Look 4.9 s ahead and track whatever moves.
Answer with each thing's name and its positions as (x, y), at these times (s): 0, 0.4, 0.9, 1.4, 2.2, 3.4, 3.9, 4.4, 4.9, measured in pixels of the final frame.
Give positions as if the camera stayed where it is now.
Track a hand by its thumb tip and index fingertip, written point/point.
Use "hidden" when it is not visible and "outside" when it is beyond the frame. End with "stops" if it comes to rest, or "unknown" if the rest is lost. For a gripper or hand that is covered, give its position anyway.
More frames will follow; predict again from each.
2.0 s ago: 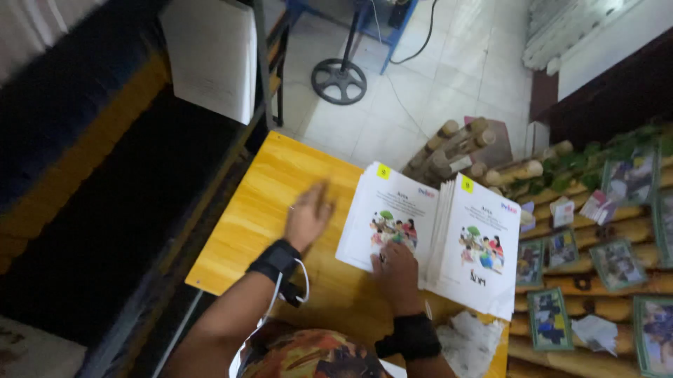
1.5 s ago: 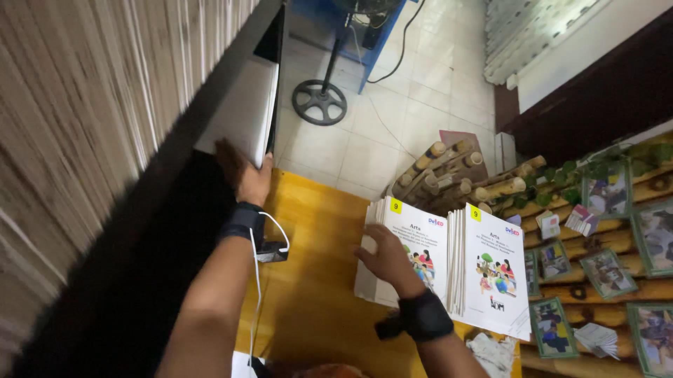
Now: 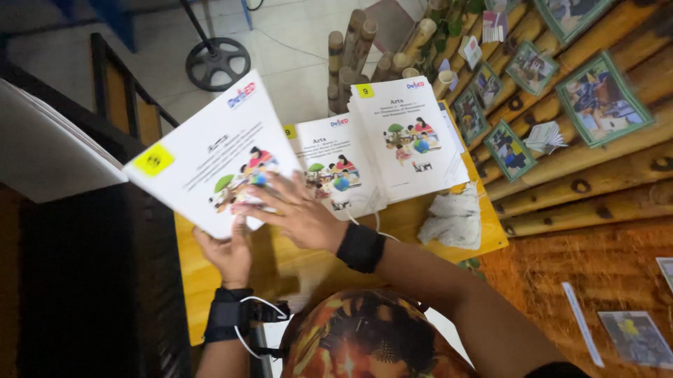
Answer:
white Arts 9 booklet: (216, 155) (306, 171) (327, 166) (334, 163) stops
white Arts 9 booklet: (53, 152) (53, 152) (53, 152) (53, 152) (53, 152) (53, 152) (80, 134) (24, 166) (185, 178)
left hand: (238, 217)/(211, 210) (301, 204)/(277, 189) (313, 205)/(289, 191) (317, 205)/(297, 189) (315, 205)/(294, 190) (174, 180)/(130, 179) (154, 156)/(102, 170) (183, 179)/(147, 173) (223, 199)/(204, 183)
right hand: (285, 229)/(240, 212) (331, 222)/(312, 204) (341, 219)/(330, 196) (342, 221)/(331, 198) (341, 219)/(329, 196) (326, 203)/(330, 190) (157, 181)/(150, 137) (90, 213)/(75, 162) (243, 224)/(213, 183)

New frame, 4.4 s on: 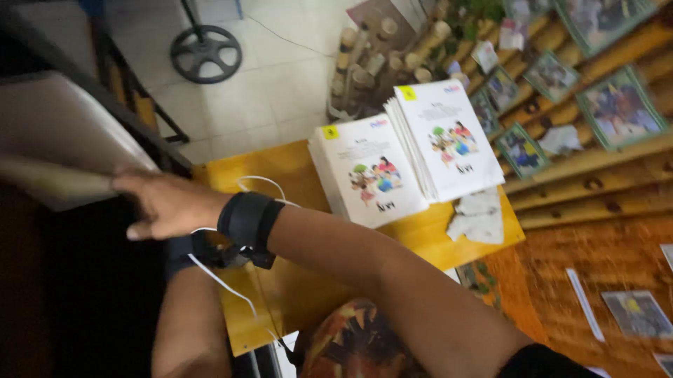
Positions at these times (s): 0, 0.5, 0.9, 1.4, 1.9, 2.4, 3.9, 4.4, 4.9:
white Arts 9 booklet: (58, 181) (243, 195) (374, 150) (373, 176) (369, 178) (366, 186) (373, 189) stops
left hand: (214, 191)/(174, 184) (267, 213)/(246, 196) (353, 211)/(327, 198) (356, 215)/(337, 198) (359, 217)/(339, 200) (356, 225)/(344, 211) (369, 235)/(341, 217) (369, 247)/(329, 221) (249, 220)/(209, 207)
right hand: (127, 232)/(107, 175) (297, 242)/(278, 200) (383, 230)/(379, 195) (379, 238)/(369, 212) (379, 244)/(370, 213) (389, 241)/(375, 213) (385, 249)/(374, 219) (381, 257)/(376, 224) (369, 249)/(370, 221)

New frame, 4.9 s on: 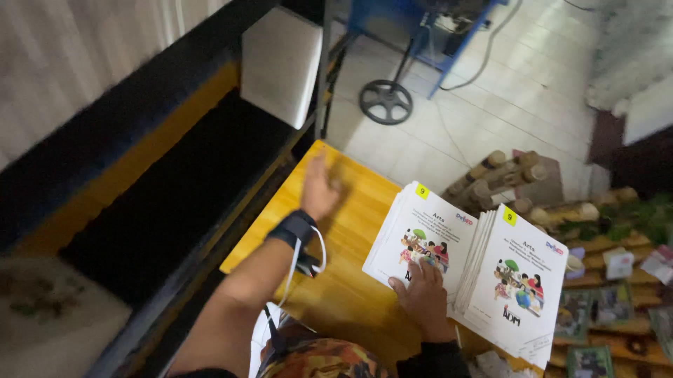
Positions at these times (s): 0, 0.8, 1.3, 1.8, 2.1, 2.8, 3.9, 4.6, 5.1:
white Arts 9 booklet: (281, 66) (292, 85) (279, 93) (306, 123) (362, 164) (439, 246) (441, 254) stops
left hand: (334, 180)/(323, 149) (307, 130)/(276, 109) (305, 136)/(307, 126) (293, 170)/(292, 162) (342, 218)/(335, 195) (406, 267)/(398, 239) (402, 270)/(397, 232) (351, 193)/(339, 171) (327, 142)/(282, 119)
right hand: (392, 281)/(412, 262) (300, 142)/(321, 109) (266, 136)/(282, 98) (340, 223)/(350, 185) (393, 256)/(405, 228) (420, 297)/(418, 275) (419, 298)/(420, 274) (416, 286)/(426, 288) (401, 259)/(413, 247)

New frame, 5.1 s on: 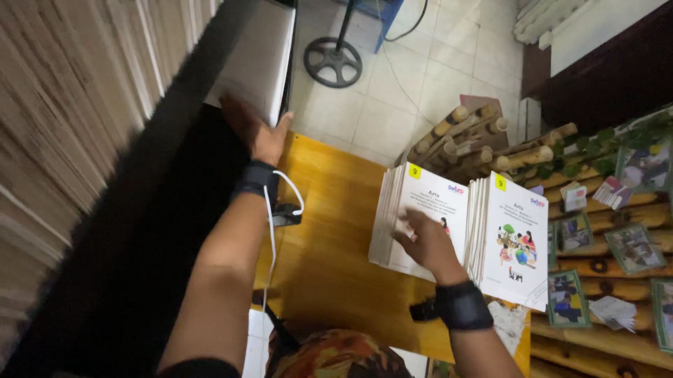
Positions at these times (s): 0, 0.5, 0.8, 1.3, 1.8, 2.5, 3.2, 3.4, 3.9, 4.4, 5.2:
white Arts 9 booklet: (256, 63) (250, 63) (251, 62) (232, 82) (242, 82) (434, 226) (436, 216) stops
left hand: (290, 117)/(232, 96) (279, 120)/(237, 104) (261, 113)/(244, 101) (264, 105)/(260, 91) (267, 148)/(259, 136) (397, 242)/(388, 222) (385, 238)/(375, 214) (383, 238)/(377, 210) (390, 243)/(384, 210) (404, 251)/(395, 220) (289, 119)/(247, 100)
right hand: (397, 233)/(406, 218) (259, 133)/(280, 96) (237, 121)/(266, 66) (242, 187)/(250, 118) (332, 216)/(345, 161) (411, 275)/(413, 245) (412, 264)/(419, 239) (413, 262)/(419, 239) (415, 265)/(420, 240) (410, 266)/(425, 248) (357, 193)/(367, 164)

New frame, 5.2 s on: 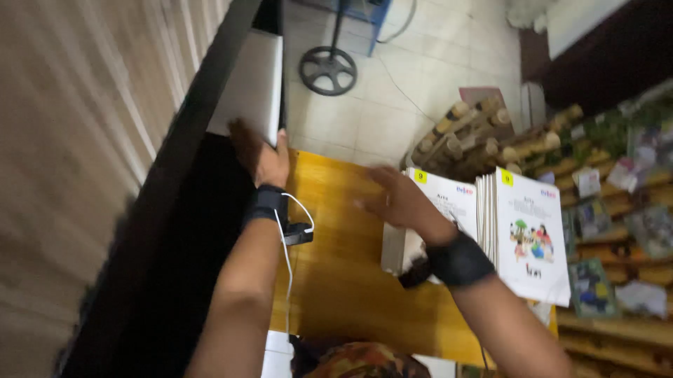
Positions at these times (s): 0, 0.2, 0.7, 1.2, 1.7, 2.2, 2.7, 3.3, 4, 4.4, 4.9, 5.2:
white Arts 9 booklet: (250, 86) (251, 84) (246, 93) (249, 123) (403, 195) (441, 232) (447, 224) (452, 232) stops
white Arts 9 booklet: hidden hidden (226, 71) (226, 71) (226, 71) (226, 71) (226, 71) (226, 71) (226, 71) (226, 71) (226, 71) (271, 103)
left hand: (283, 134)/(238, 119) (281, 131)/(240, 121) (284, 136)/(248, 124) (277, 180)/(265, 168) (380, 254)/(359, 228) (402, 255)/(391, 235) (419, 248)/(407, 227) (424, 250)/(409, 231) (433, 261)/(413, 237) (365, 213)/(349, 195) (306, 146)/(257, 135) (300, 134)/(251, 131)
right hand: (358, 205)/(366, 173) (306, 165)/(313, 125) (248, 148)/(265, 92) (274, 216)/(267, 155) (416, 266)/(408, 229) (434, 286)/(436, 255) (427, 280)/(438, 244) (433, 280)/(441, 246) (434, 283)/(448, 253) (431, 272)/(441, 264) (366, 227)/(370, 194) (312, 180)/(324, 139)

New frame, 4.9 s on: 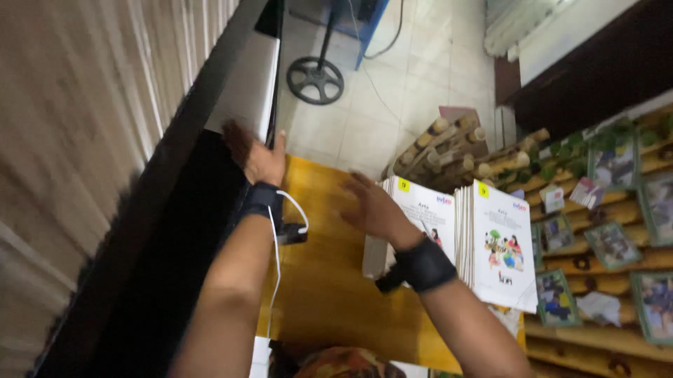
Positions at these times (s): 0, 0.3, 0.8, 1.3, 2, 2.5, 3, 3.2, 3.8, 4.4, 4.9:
white Arts 9 booklet: (247, 86) (249, 83) (262, 78) (280, 103) (410, 225) (443, 256) (436, 236) stops
left hand: (282, 134)/(231, 120) (276, 122)/(225, 116) (274, 126)/(245, 119) (281, 146)/(271, 132) (340, 268)/(326, 253) (394, 265)/(384, 247) (392, 254)/(379, 232) (394, 255)/(380, 232) (417, 267)/(408, 242) (412, 266)/(389, 230) (295, 146)/(247, 123)
right hand: (340, 215)/(345, 182) (286, 166)/(299, 126) (256, 150)/(279, 94) (275, 189)/(275, 126) (389, 282)/(383, 249) (415, 302)/(421, 269) (416, 284)/(424, 254) (417, 283)/(426, 254) (421, 288)/(434, 261) (424, 286)/(438, 273) (415, 264)/(423, 243)

